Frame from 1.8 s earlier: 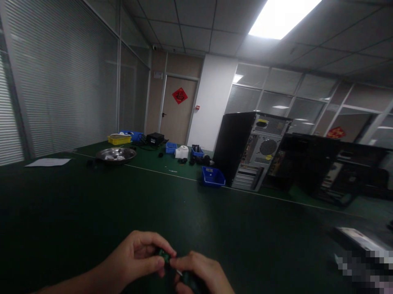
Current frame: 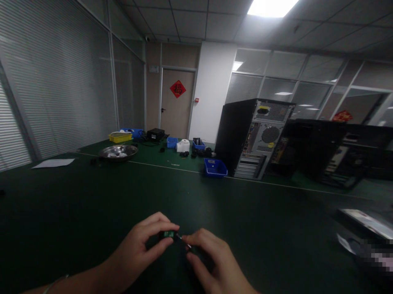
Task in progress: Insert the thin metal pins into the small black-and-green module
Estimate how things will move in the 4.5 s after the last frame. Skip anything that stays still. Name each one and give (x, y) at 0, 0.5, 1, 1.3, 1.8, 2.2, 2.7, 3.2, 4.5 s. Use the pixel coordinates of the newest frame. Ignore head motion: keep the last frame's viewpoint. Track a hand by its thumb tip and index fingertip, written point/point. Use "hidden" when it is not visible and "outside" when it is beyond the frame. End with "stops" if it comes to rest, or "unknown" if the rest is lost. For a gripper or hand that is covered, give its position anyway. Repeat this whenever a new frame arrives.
small screwdriver with dark green handle: (194, 250) (192, 253) (193, 254) (195, 252) (196, 248) (197, 248) (191, 261) (190, 261) (197, 260)
small black plastic module housing: (170, 237) (174, 245) (173, 244) (176, 243) (169, 240) hidden hidden hidden (178, 260)
tiny green circuit board: (169, 234) (173, 241) (171, 239) (174, 239) (175, 250) (176, 259) (176, 271) (180, 269) (182, 260)
left hand: (171, 239)/(183, 231) (172, 242)/(184, 237) (173, 241)/(182, 239) (173, 244)/(183, 241) (171, 235)/(178, 241) (176, 270)/(184, 284) outside/(175, 270) outside/(181, 268) (182, 281)/(186, 256)
right hand: (190, 257)/(180, 246) (190, 261)/(180, 249) (189, 260)/(179, 249) (189, 263)/(179, 251) (191, 256)/(182, 246) (192, 254)/(183, 245) (190, 283)/(185, 260) (188, 288)/(184, 261) (186, 274)/(190, 264)

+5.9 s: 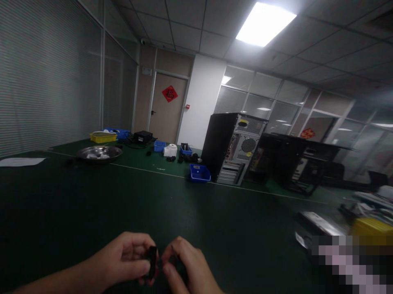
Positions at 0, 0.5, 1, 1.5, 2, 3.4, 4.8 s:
small screwdriver with dark green handle: (172, 265) (175, 266) (170, 264) (169, 260) (172, 255) stops
small black plastic module housing: (152, 261) (148, 236) (146, 229) (152, 238) (153, 240) (147, 249) (149, 233)
left hand: (151, 269)/(159, 266) (151, 226)/(160, 235) (149, 220)/(155, 233) (151, 236)/(158, 231) (153, 239)/(154, 238) (152, 256)/(158, 248) (153, 242)/(151, 228)
right hand: (165, 271)/(162, 268) (163, 273)/(158, 266) (158, 280)/(154, 267) (165, 263)/(159, 259) (163, 261)/(157, 250) (163, 265)/(157, 255) (165, 264)/(158, 255)

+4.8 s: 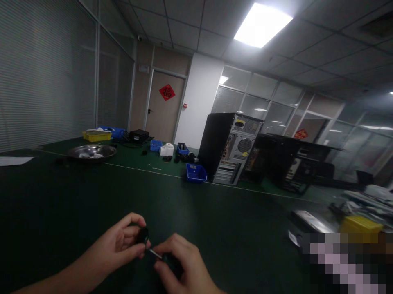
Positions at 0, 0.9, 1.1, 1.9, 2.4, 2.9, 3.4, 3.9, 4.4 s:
small screwdriver with dark green handle: (167, 261) (165, 262) (166, 261) (167, 261) (169, 263) (173, 255) (172, 257) (165, 270) (168, 265)
small black plastic module housing: (142, 236) (138, 246) (141, 246) (142, 253) (145, 256) (145, 275) (141, 279) (138, 283) (147, 260)
tiny green circuit board: hidden hidden (141, 244) (143, 252) (142, 251) (147, 268) (153, 288) (156, 285) (157, 271)
left hand: (146, 245)/(144, 231) (144, 248)/(156, 243) (145, 250)/(155, 244) (143, 258)/(156, 249) (143, 254)/(150, 249) (145, 276)/(153, 277) (149, 283)/(158, 289) outside/(143, 281) (144, 273)/(157, 248)
right hand: (157, 268)/(151, 260) (155, 273)/(151, 261) (157, 270)/(152, 260) (158, 269)/(152, 261) (157, 272)/(153, 261) (164, 259)/(158, 254) (162, 259)/(159, 258) outside/(157, 273) (162, 283)/(161, 269)

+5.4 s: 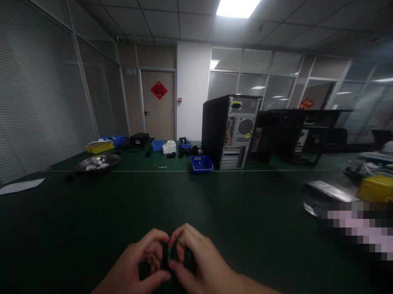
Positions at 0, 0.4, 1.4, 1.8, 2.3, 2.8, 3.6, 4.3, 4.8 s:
small screwdriver with dark green handle: (187, 255) (187, 255) (186, 251) (184, 246) (182, 249) (183, 249) (183, 250) (177, 255) (181, 246)
small black plastic module housing: (165, 256) (166, 255) (164, 250) (165, 237) (160, 239) (157, 239) (159, 242) (159, 239) (163, 241)
tiny green circuit board: (170, 256) (170, 254) hidden hidden hidden (156, 238) (158, 239) (160, 240) (161, 240)
left hand: (168, 274)/(173, 250) (169, 271)/(174, 249) (167, 255)/(171, 250) (163, 242)/(170, 227) (159, 235)/(169, 231) (161, 242)/(170, 231) (161, 242)/(171, 234) (161, 240)/(169, 230) (162, 248)/(165, 231)
right hand: (178, 267)/(182, 263) (177, 268)/(180, 263) (177, 258)/(175, 260) (178, 256)/(172, 247) (177, 258)/(166, 242) (178, 258)/(164, 242) (177, 256)/(164, 243) (173, 274)/(163, 256) (176, 259)/(168, 247)

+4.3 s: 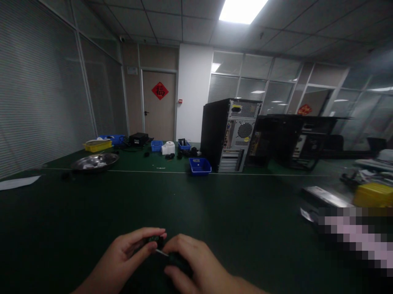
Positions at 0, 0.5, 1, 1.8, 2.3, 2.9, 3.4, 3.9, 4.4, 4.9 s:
small screwdriver with dark green handle: (174, 258) (179, 249) (178, 250) (176, 252) (181, 245) (181, 245) (180, 247) (177, 266) (188, 245) (181, 262)
small black plastic module housing: (157, 241) (160, 243) (150, 240) (152, 243) (154, 243) (160, 278) (156, 287) (156, 276) (162, 254) (162, 264)
tiny green circuit board: (157, 242) (158, 242) (150, 238) (152, 240) (153, 238) (162, 257) (171, 274) (172, 278) (172, 248) (165, 262)
left hand: (158, 243)/(167, 232) (159, 251)/(163, 233) (158, 245)/(156, 236) (156, 243)/(160, 238) (158, 242)/(162, 240) (157, 276)/(168, 286) (161, 268)/(157, 269) outside/(160, 272) (160, 272)/(166, 246) (161, 284)/(168, 256)
right hand: (169, 277)/(160, 259) (173, 262)/(165, 250) (173, 264)/(161, 244) (172, 263)/(159, 247) (176, 253)/(163, 236) (176, 252)/(165, 236) (179, 259)/(170, 247) (184, 290)/(169, 268) (177, 259)/(177, 247) (173, 273)/(171, 261)

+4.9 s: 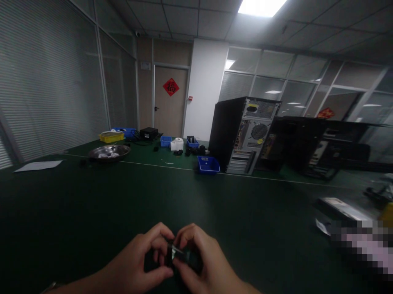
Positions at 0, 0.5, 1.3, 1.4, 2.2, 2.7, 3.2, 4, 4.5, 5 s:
small screwdriver with dark green handle: (189, 256) (186, 256) (195, 243) (195, 244) (187, 245) (189, 250) (188, 253) (187, 253) (185, 256) (189, 252)
small black plastic module housing: (170, 256) (169, 255) (168, 235) (168, 236) (165, 237) (165, 243) (165, 244) (167, 235) (168, 240) (166, 237)
tiny green circuit board: (174, 255) (172, 255) (167, 235) (167, 235) (165, 235) (166, 242) hidden hidden hidden (167, 238)
left hand: (168, 275)/(176, 249) (172, 274)/(176, 252) (167, 235)/(177, 229) (167, 236)/(176, 230) (167, 242)/(176, 226) (166, 249)/(179, 241) (170, 245)/(178, 246) (170, 239)/(177, 231) (170, 245)/(178, 235) (171, 232)/(173, 225)
right hand: (181, 266)/(180, 254) (175, 266)/(178, 257) (184, 246)/(179, 249) (184, 245)/(179, 251) (182, 245)/(180, 257) (181, 247)/(184, 263) (180, 251)/(182, 265) (179, 254)/(177, 265) (177, 262)/(169, 258) (180, 251)/(176, 263)

